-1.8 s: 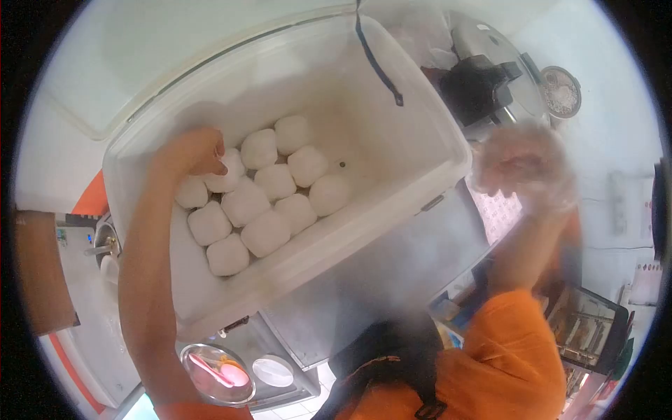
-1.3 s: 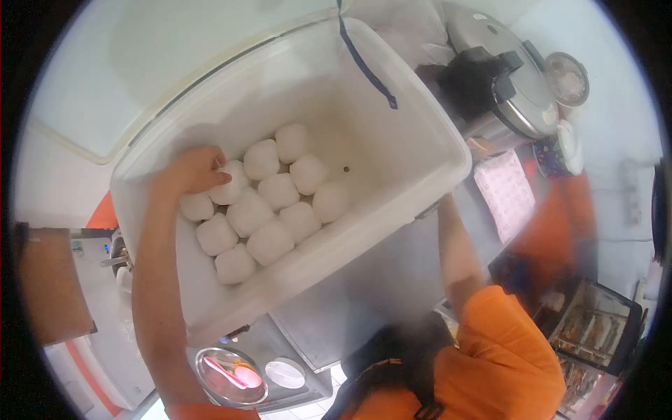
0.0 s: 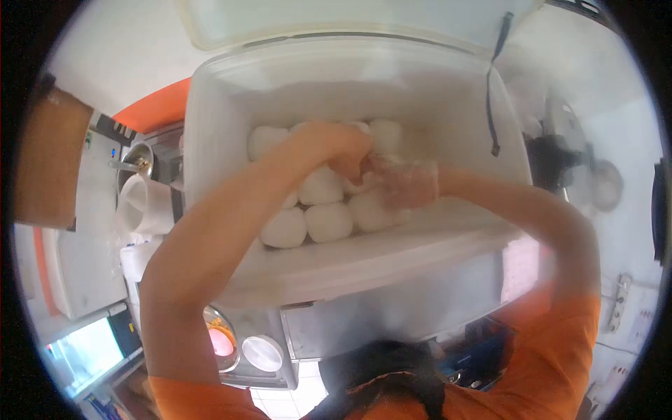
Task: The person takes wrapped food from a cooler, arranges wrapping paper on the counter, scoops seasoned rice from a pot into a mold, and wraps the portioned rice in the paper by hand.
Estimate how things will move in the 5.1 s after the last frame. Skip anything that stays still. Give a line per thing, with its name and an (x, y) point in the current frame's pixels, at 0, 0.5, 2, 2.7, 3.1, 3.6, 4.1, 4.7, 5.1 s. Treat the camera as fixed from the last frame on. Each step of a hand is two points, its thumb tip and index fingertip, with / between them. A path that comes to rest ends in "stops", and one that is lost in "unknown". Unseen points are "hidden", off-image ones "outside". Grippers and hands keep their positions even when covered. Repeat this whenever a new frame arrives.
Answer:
left hand: (347, 183)/(352, 169) (383, 185)/(386, 169) (330, 137)/(343, 125) (405, 98)/(399, 90) (537, 283)/(539, 258) (463, 370)/(467, 361) (448, 375)/(451, 367) (441, 375)/(442, 367) (436, 373)/(436, 365)
right hand: (374, 213)/(360, 177) (502, 201)/(498, 180) (354, 158)/(343, 132) (451, 381)/(441, 381) (418, 406)/(418, 403) (432, 419)/(429, 416) outside outside outside

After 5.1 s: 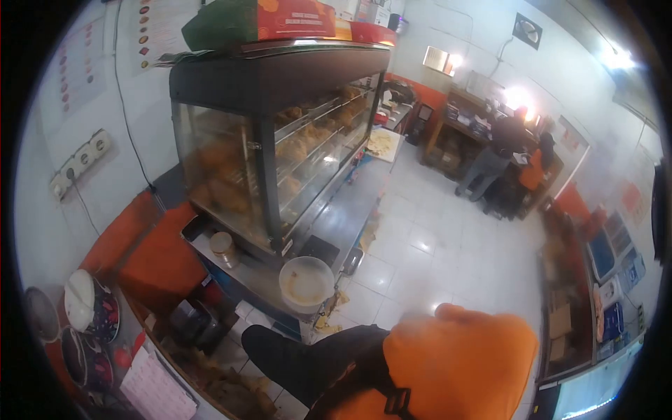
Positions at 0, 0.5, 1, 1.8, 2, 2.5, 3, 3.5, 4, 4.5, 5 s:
left hand: (306, 380)/(300, 382) (313, 394)/(309, 398) (329, 392)/(330, 399) (340, 402)/(340, 406) (339, 406)/(340, 410) outside outside outside outside stops
right hand: (430, 357)/(430, 357) (394, 286)/(392, 287) (377, 306)/(379, 306) (402, 315)/(402, 317) (402, 320)/(402, 319) (367, 332)/(367, 333) (306, 370)/(306, 368) (349, 385)/(356, 380) (356, 393)/(358, 391) (368, 409)/(360, 404) (351, 411)/(352, 411)

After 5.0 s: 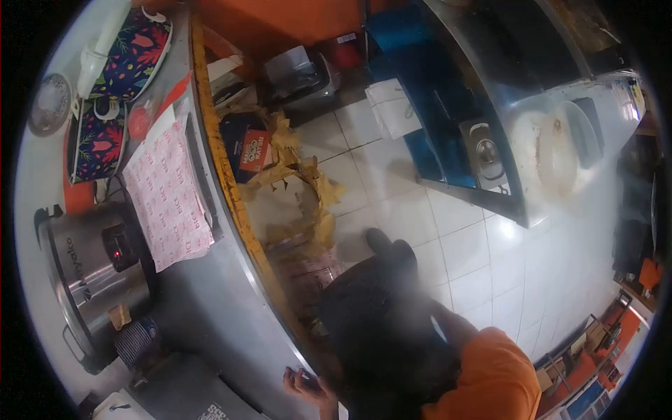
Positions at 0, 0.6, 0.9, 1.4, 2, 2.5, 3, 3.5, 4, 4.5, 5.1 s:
red plastic rice mold: (140, 122) (140, 122) (140, 122) (140, 122) (140, 122) (140, 122) (94, 133) (150, 125) (100, 143) stops
white rice paddle: (81, 131) (81, 131) (81, 131) (81, 131) (81, 131) (81, 131) (81, 131) (72, 143) (83, 148) (91, 146) (76, 151)
pink printed wrapping paper: (169, 196) (169, 196) (169, 196) (174, 205) (184, 220) (206, 227) (161, 220) (169, 224) stops
left hand: (318, 377)/(299, 371) (322, 377)/(301, 372) (272, 377)/(265, 376) (192, 257)/(198, 257) (193, 273)/(198, 279) (203, 270)/(216, 272) (134, 233)/(128, 254) (132, 115)/(124, 130) (82, 151)/(68, 156) (74, 149)/(65, 159) (74, 148)/(64, 160)
right hand: (404, 308)/(404, 305) (445, 263)/(446, 262) (341, 156)/(341, 150) (159, 154)/(154, 136) (159, 159)/(153, 149) (138, 164)/(135, 159) (65, 136)/(63, 144) (73, 131)/(74, 136) (79, 138)/(83, 147) (86, 143)/(89, 139) (70, 146)/(74, 148)

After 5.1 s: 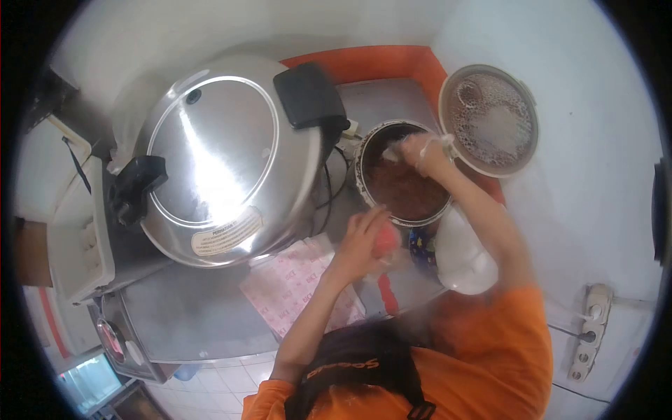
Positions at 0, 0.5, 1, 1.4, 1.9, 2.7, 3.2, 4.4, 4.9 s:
red plastic rice mold: (384, 238) (381, 236) (399, 175) (392, 167) (396, 172) (356, 243) (299, 304) (367, 267) (367, 267)
white rice paddle: (396, 153) (393, 180) (436, 144) (413, 177) (399, 175) (401, 170) (408, 177) stops
portion of brown rice: hidden hidden (429, 148) (395, 162) (382, 189) (356, 242) hidden (288, 302) (288, 302)
left hand: (389, 256)/(389, 213) (389, 249)/(390, 208) (419, 190)/(384, 139) (411, 185)/(390, 137) (412, 189)/(399, 133) (382, 270)/(327, 220) (310, 342)/(296, 323) (274, 329)/(265, 319) (299, 326)/(296, 311)
right hand: (408, 147)/(403, 143) (406, 195)/(382, 182) (462, 154)/(449, 134) (451, 194)/(435, 175) (412, 185)/(407, 165) (415, 171)/(408, 164) (292, 319)/(285, 294) (310, 302)/(310, 298) (325, 304)/(327, 292)

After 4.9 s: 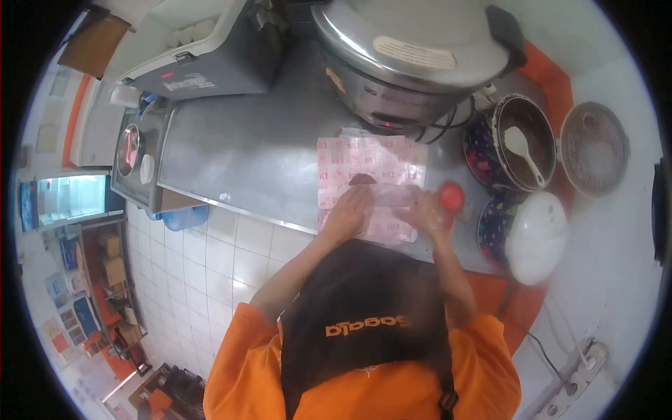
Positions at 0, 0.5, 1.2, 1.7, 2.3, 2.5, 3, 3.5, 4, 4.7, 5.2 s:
red plastic rice mold: (450, 196) (450, 196) (450, 196) (450, 196) (450, 196) (454, 196) (415, 203) (486, 171) (488, 176) (513, 131) (525, 135)
white rice paddle: (521, 148) (521, 148) (521, 148) (521, 148) (521, 148) (521, 148) (521, 148) (529, 136) (512, 132) (545, 146) (542, 140)
pink printed wrapping paper: (364, 178) (364, 171) (365, 193) (366, 189) (367, 213) (302, 157) stops
left hand: (360, 212)/(370, 193) (364, 192)/(365, 173) (342, 204)/(353, 195) (349, 185)/(351, 177) (375, 216)/(376, 206) (314, 153)/(307, 150) (432, 224)/(437, 158) (490, 192)/(504, 137) (482, 190)/(507, 150) (515, 148)/(517, 101) (538, 155)/(533, 110)
right hand: (399, 205)/(405, 197) (380, 150)/(384, 140) (388, 212)/(383, 201) (381, 196)/(382, 187) (381, 212)/(391, 187) (433, 199)/(449, 179) (421, 206)/(423, 191) (536, 146)/(539, 149) (517, 139)/(514, 132) (555, 154)/(550, 137) (564, 160)/(559, 147)

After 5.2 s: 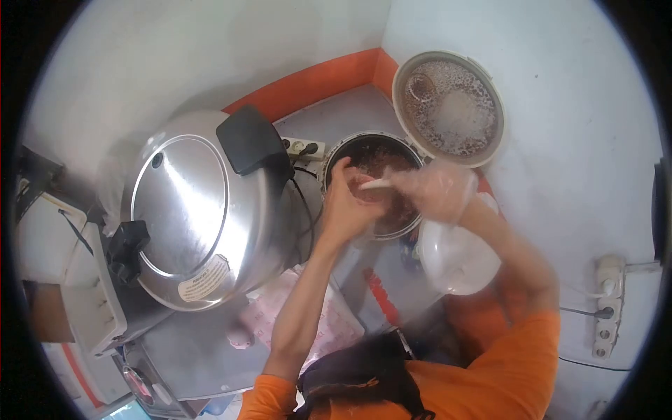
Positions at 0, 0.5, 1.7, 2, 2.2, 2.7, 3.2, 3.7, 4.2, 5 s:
red plastic rice mold: (362, 191) (335, 227) (371, 181) (368, 184) (368, 177) (369, 178) (330, 270) (290, 331) (309, 322) (348, 297)
white rice paddle: (378, 184) (376, 162) (371, 170) (392, 165) (383, 165) (372, 173) (368, 186) (360, 210) stops
pink printed wrapping paper: (298, 320) (298, 320) (298, 320) (298, 320) (298, 320) (298, 320) (298, 320) (297, 330) (293, 344) (286, 334)
portion of brown rice: (364, 190) (337, 227) (371, 179) (368, 182) (362, 193) (348, 225) (331, 261) (307, 309) (293, 337) (293, 337)
left hand: (384, 207)/(348, 161) (354, 243)/(315, 195) (392, 196)/(358, 154) (382, 203)/(355, 150) (380, 201)/(350, 141) (390, 191)/(362, 138) (359, 282)/(298, 239) (316, 364)/(293, 351) (310, 372)/(307, 360) (280, 352)/(270, 344)
right hand: (413, 185)/(398, 177) (390, 162)/(392, 161) (410, 197)/(391, 169) (416, 186)/(397, 152) (400, 186)/(387, 161) (384, 192)/(384, 183) (378, 196)/(380, 180) (292, 338)/(284, 320) (305, 329)/(304, 306) (314, 338)/(310, 328)

